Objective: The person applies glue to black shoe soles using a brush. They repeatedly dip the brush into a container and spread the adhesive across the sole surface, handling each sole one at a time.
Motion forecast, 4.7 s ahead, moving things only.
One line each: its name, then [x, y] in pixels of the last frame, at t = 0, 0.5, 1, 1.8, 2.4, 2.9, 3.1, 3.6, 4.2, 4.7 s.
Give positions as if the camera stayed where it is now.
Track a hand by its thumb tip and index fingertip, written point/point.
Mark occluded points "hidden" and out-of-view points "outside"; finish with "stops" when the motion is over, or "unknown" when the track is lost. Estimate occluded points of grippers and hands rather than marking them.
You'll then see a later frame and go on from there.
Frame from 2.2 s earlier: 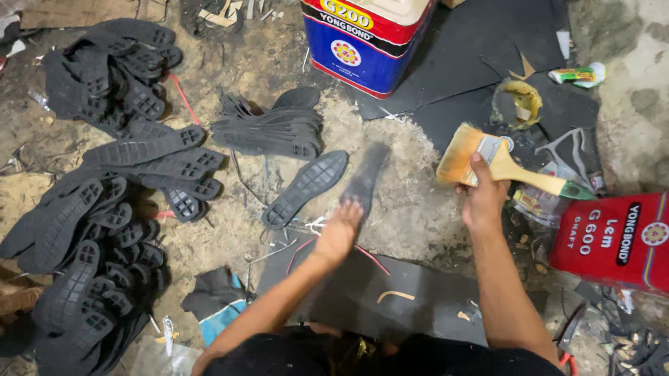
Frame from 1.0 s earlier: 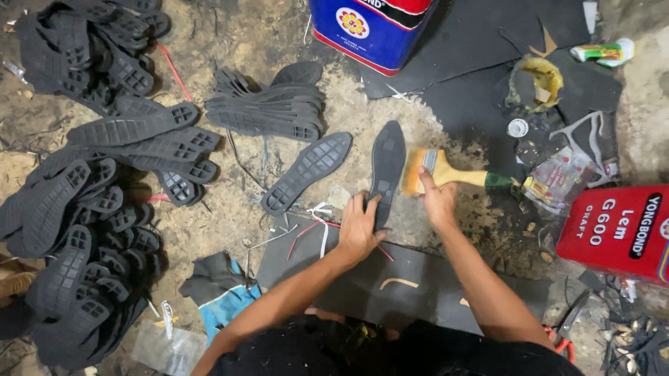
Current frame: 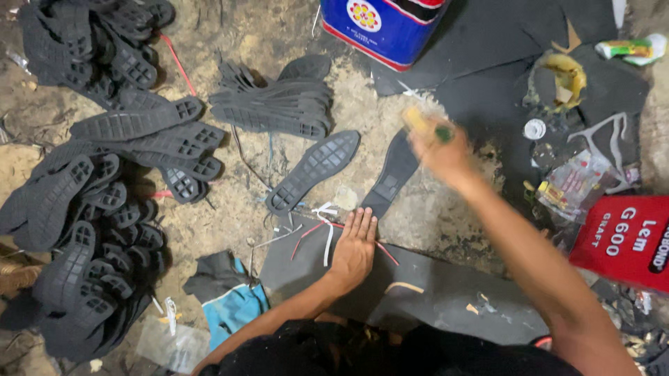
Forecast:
wide paintbrush with green-tipped wooden handle: [429, 127] [435, 114] [395, 197] [436, 138] [394, 186] [404, 170] [444, 116] [473, 178] [472, 182] [468, 185]
black shoe sole: [394, 174] [396, 171] [399, 165] [394, 172] [404, 159] [399, 160] [395, 172] [401, 164] [155, 96] [166, 107]
left hand: [371, 245]/[372, 216] [369, 245]/[371, 215] [368, 244]/[371, 216] [366, 242]/[372, 217] [360, 245]/[368, 219] [362, 243]/[369, 217] [363, 242]/[369, 217] [385, 215]/[380, 190] [194, 162]/[184, 150] [312, 200]/[298, 164]
right hand: [413, 141]/[418, 134] [422, 120]/[435, 127] [388, 198]/[394, 178] [424, 146]/[433, 145] [375, 191]/[378, 166] [392, 174]/[393, 170] [423, 123]/[433, 115] [446, 172]/[455, 165] [443, 174]/[452, 170] [443, 182]/[453, 177]

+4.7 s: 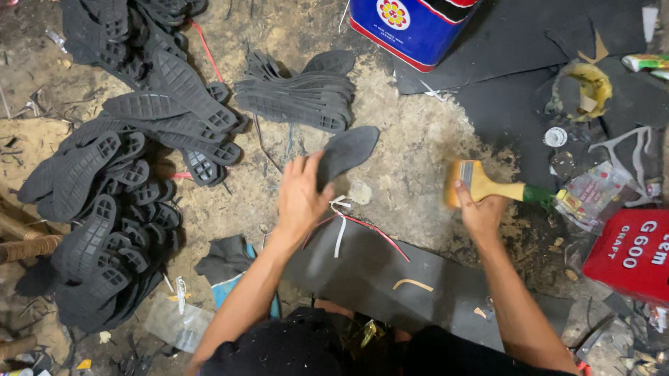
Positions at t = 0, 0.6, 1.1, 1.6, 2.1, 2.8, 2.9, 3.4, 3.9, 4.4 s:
wide paintbrush with green-tipped wooden handle: [485, 186] [475, 188] [423, 156] [390, 186] [408, 192] [469, 116] [422, 164] [515, 160] [542, 190] [402, 196]
black shoe sole: [339, 159] [415, 167] [407, 176] [414, 165] [416, 165] [412, 169] [410, 176] [425, 155] [426, 151] [407, 164]
left hand: [330, 187]/[320, 150] [400, 225]/[396, 203] [385, 243]/[388, 217] [387, 241]/[387, 217] [385, 242]/[386, 219] [385, 240]/[385, 220] [386, 241]/[387, 218] [425, 168]/[421, 149] [420, 162]/[411, 153] [373, 236]/[377, 208]
right hand: [461, 181]/[471, 178] [442, 193]/[451, 186] [409, 168]/[407, 150] [401, 183]/[401, 169] [401, 197]/[412, 175] [444, 132]/[450, 120] [411, 179]/[404, 158] [485, 147]/[499, 139] [519, 172]/[526, 174] [396, 191]/[395, 177]

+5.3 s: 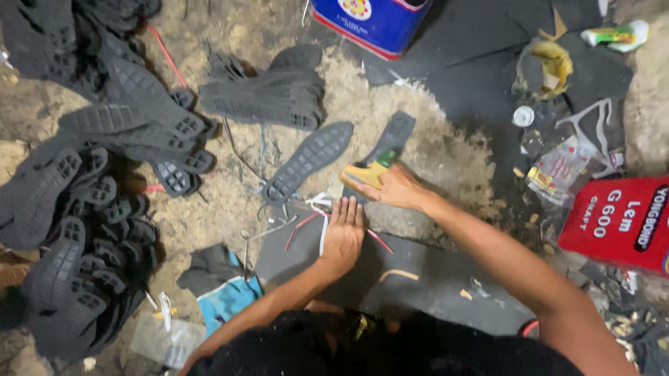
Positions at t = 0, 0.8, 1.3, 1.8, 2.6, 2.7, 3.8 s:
wide paintbrush with green-tipped wooden handle: [368, 174] [480, 160] [512, 151] [516, 151] [516, 148] [513, 149] [456, 151]
black shoe sole: [386, 148] [374, 147] [112, 190] [335, 129] [400, 170] [397, 169] [417, 150]
left hand: [356, 230]/[357, 204] [347, 159]/[347, 153] [249, 169]/[222, 149] [318, 127]/[319, 139] [383, 204]/[396, 189] [374, 192]/[378, 173] [393, 196]/[392, 159]
right hand: [356, 174]/[364, 170] [452, 154]/[452, 157] [484, 143]/[482, 142] [488, 143]/[486, 139] [489, 138]/[487, 136] [488, 138]/[489, 136] [428, 144]/[428, 146]

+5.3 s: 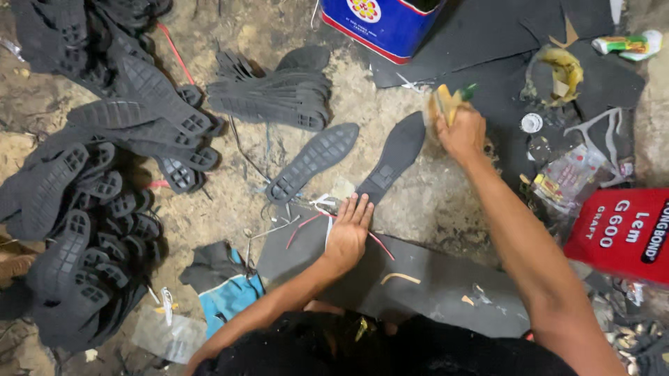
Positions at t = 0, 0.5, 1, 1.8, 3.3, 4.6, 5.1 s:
wide paintbrush with green-tipped wooden handle: [450, 102] [426, 138] [459, 133] [442, 165] [446, 190] [433, 130] [454, 102]
black shoe sole: [393, 160] [389, 164] [392, 162] [367, 149] [130, 89] stops
black shoe sole: [313, 161] [313, 161] [313, 161] [313, 161] [395, 157] [392, 163] [396, 157]
left hand: [362, 230]/[368, 203] [355, 230]/[361, 202] [372, 213]/[370, 182] [354, 185]/[358, 163] [383, 208]/[378, 182] [372, 229]/[373, 205] [372, 226]/[372, 204]
right hand: [429, 110]/[444, 107] [407, 151]/[410, 149] [437, 130]/[435, 137] [415, 168]/[422, 159] [425, 188]/[434, 176] [404, 161]/[412, 157] [437, 107]/[453, 114]

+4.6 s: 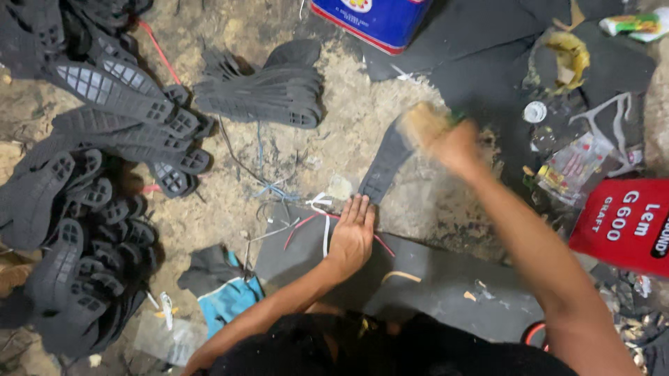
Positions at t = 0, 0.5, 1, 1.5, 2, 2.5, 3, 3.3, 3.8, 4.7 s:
wide paintbrush with green-tipped wooden handle: [431, 124] [452, 94] [506, 181] [458, 173] [412, 150] [472, 164] [518, 171] [524, 166] [532, 165] [531, 163]
black shoe sole: [388, 160] [392, 154] [404, 151] [385, 177] [385, 173] [393, 170] [193, 85] [30, 221] [361, 162] [400, 178]
left hand: [369, 230]/[369, 205] [369, 227]/[368, 204] [421, 134]/[414, 114] [361, 223]/[341, 189] [357, 237]/[359, 210] [363, 217]/[353, 184] [181, 121]/[154, 114] [170, 203]/[103, 202] [332, 174]/[338, 145] [379, 207]/[392, 191]
right hand: [401, 158]/[409, 153] [433, 100]/[451, 107] [477, 166]/[490, 157] [428, 169]/[438, 160] [389, 163]/[386, 144] [446, 156]/[456, 147] [485, 163]/[495, 157] [491, 158]/[501, 148] [497, 155]/[505, 141] [497, 154]/[504, 143]

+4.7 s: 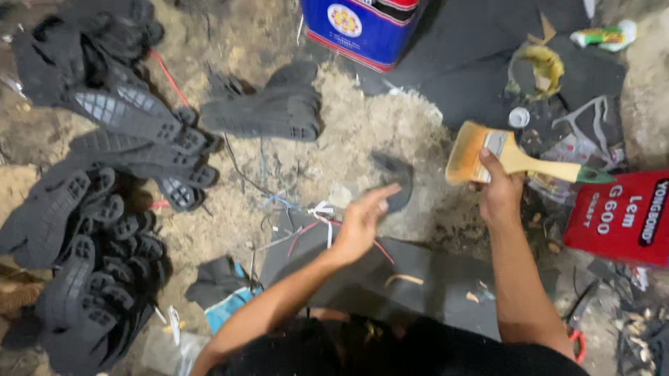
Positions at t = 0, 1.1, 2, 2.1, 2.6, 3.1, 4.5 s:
wide paintbrush with green-tipped wooden handle: [516, 160] [450, 148] [393, 192] [415, 145] [444, 97] [394, 161] [466, 176]
black shoe sole: [396, 180] [387, 197] [395, 157] [391, 163] [392, 160] [391, 153] [393, 159]
left hand: [378, 208]/[390, 192] [372, 211]/[371, 189] [369, 231]/[370, 206] [367, 233]/[369, 207] [366, 232]/[369, 205] [365, 232]/[368, 206] [376, 211]/[372, 186]
right hand: [484, 153]/[490, 143] [423, 143]/[435, 132] [393, 191]/[395, 176] [409, 161]/[410, 152] [423, 107]/[431, 98] [388, 152]/[394, 137] [439, 166]/[449, 162]

